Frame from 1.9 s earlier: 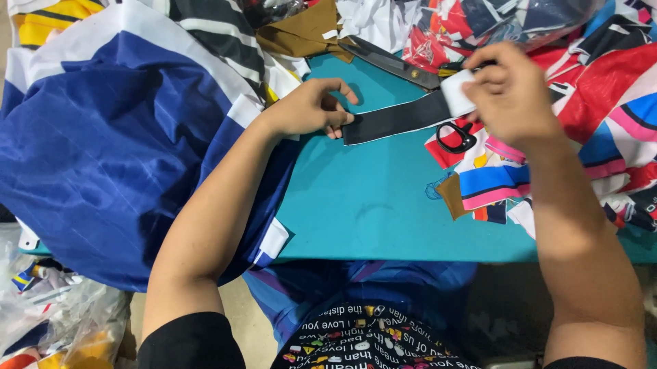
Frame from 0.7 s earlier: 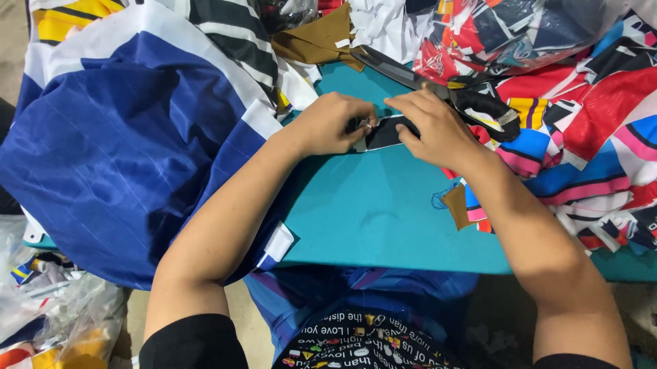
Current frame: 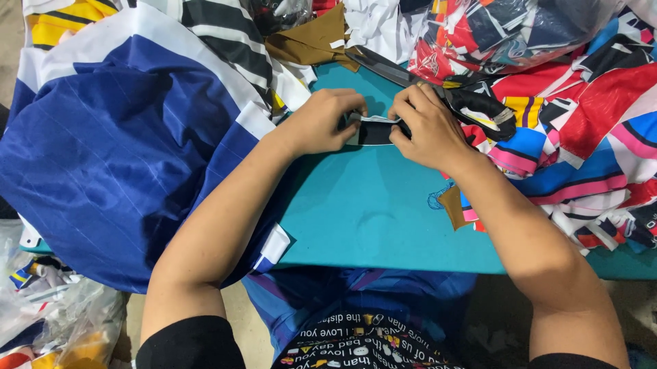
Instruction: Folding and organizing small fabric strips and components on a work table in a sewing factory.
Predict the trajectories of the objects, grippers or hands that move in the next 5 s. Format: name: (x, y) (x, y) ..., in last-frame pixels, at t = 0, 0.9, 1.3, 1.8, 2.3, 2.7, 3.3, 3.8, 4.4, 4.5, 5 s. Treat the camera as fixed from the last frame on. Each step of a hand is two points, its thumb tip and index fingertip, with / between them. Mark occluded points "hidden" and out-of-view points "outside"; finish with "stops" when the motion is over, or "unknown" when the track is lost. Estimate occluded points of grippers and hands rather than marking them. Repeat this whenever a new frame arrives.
black fabric strip with white edges: (377, 131) (381, 120) (382, 119) (384, 119) (384, 121) (396, 122) (392, 132) (372, 140) (378, 132) stops
left hand: (359, 126)/(367, 115) (360, 116)/(371, 113) (359, 119)/(372, 113) (362, 120)/(369, 115) (366, 123)/(373, 109) (369, 126)/(377, 99) (364, 138)/(381, 141) (373, 120)/(380, 137) (368, 131)/(391, 126) (366, 132)/(389, 129) (366, 134)/(385, 131)
right hand: (396, 122)/(392, 118) (403, 118)/(395, 112) (402, 117)/(396, 111) (402, 117)/(401, 113) (404, 122)/(405, 116) (417, 123)/(417, 107) (411, 111)/(416, 100) (386, 127)/(381, 121) (388, 133)/(382, 117) (387, 135)/(380, 121) (382, 142)/(387, 138)

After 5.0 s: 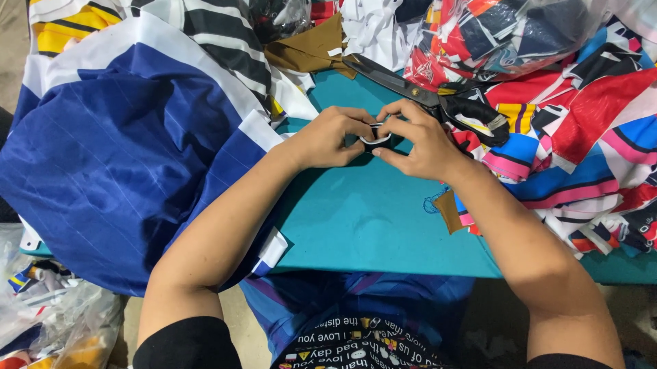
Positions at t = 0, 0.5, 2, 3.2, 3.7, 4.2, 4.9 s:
left hand: (362, 139)/(381, 137) (360, 134)/(377, 127) (369, 131)/(374, 125) (368, 131)/(368, 127) (367, 138)/(367, 130) (372, 134)/(371, 130) (371, 125)/(374, 118)
right hand: (378, 147)/(383, 143) (382, 138)/(389, 135) (376, 134)/(384, 130) (412, 110)/(402, 106) (381, 135)/(378, 130) (380, 132)/(376, 128) (387, 129)/(390, 117)

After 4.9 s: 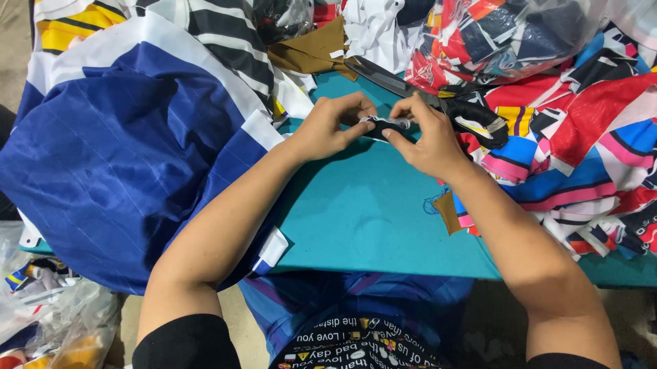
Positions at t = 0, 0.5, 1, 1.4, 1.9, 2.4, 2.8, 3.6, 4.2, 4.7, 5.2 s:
black fabric strip with white edges: (382, 129) (380, 134) (381, 132) (384, 138) (390, 140) (386, 128) (383, 133) (380, 131) (385, 118) (382, 118) (391, 108)
left hand: (372, 125)/(375, 118) (371, 130)/(373, 126) (372, 127)/(372, 124) (382, 134)/(381, 114) (380, 137)/(379, 132) (375, 129)/(373, 127) (374, 126)/(374, 126) (370, 127)/(378, 113) (370, 123)/(378, 113) (369, 125)/(377, 117) (385, 110)/(390, 124)
right hand: (387, 129)/(391, 117) (384, 132)/(384, 119) (388, 132)/(384, 119) (389, 137)/(385, 127) (392, 126)/(389, 120) (381, 132)/(382, 119) (384, 129)/(381, 119) (390, 126)/(375, 117) (384, 125)/(380, 119) (384, 123)/(380, 115) (396, 112)/(393, 105)

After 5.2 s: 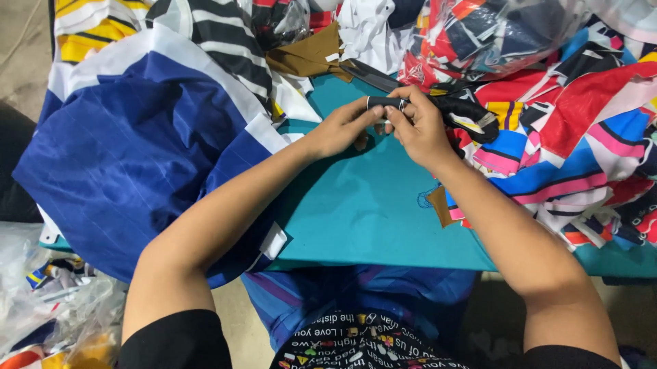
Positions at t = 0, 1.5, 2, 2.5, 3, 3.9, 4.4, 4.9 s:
long blue and pink fabric strip: hidden hidden hidden hidden (605, 45) (618, 88) (488, 122) (453, 116)
white fabric piece with black stripes: (570, 208) (570, 208) (570, 208) (552, 218) (582, 193) (578, 195) (532, 197) (532, 197)
left hand: (379, 105)/(385, 119) (407, 93)/(386, 112) (409, 95)/(386, 113) (471, 124)/(457, 131) (576, 73)/(604, 59) (511, 127)/(511, 119) (372, 148)/(362, 147) (340, 146)/(340, 149)
right hand: (391, 107)/(388, 101) outside/(630, 48) (600, 187)/(555, 171) (543, 222)/(552, 220) (565, 196)/(576, 183) (528, 190)/(538, 188) (574, 204)/(592, 188) (447, 147)/(435, 134)

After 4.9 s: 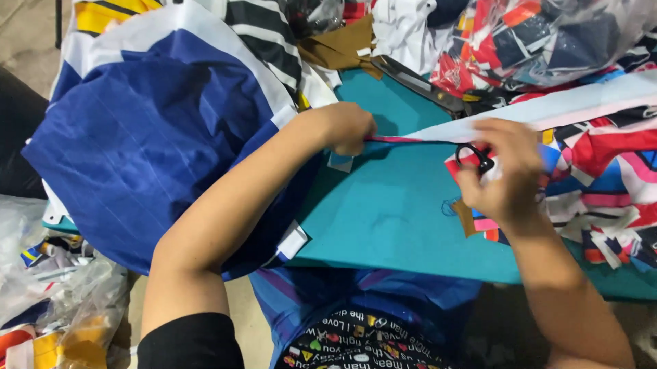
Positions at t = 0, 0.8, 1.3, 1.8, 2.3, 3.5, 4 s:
long blue and pink fabric strip: (483, 125) (402, 176) (425, 169) (418, 186) (420, 196) (415, 180) (416, 161)
left hand: (361, 145)/(360, 148) (322, 56)/(335, 66) (408, 136)/(427, 110) (408, 166)/(424, 157) (403, 187)/(413, 181) (405, 117)/(410, 123) (381, 88)/(386, 85)
right hand: (479, 157)/(468, 143) (394, 181)/(378, 190) (408, 140)/(397, 144) (430, 162)/(414, 154) (440, 158)/(450, 130) (405, 159)/(398, 132) (399, 162)/(388, 170)

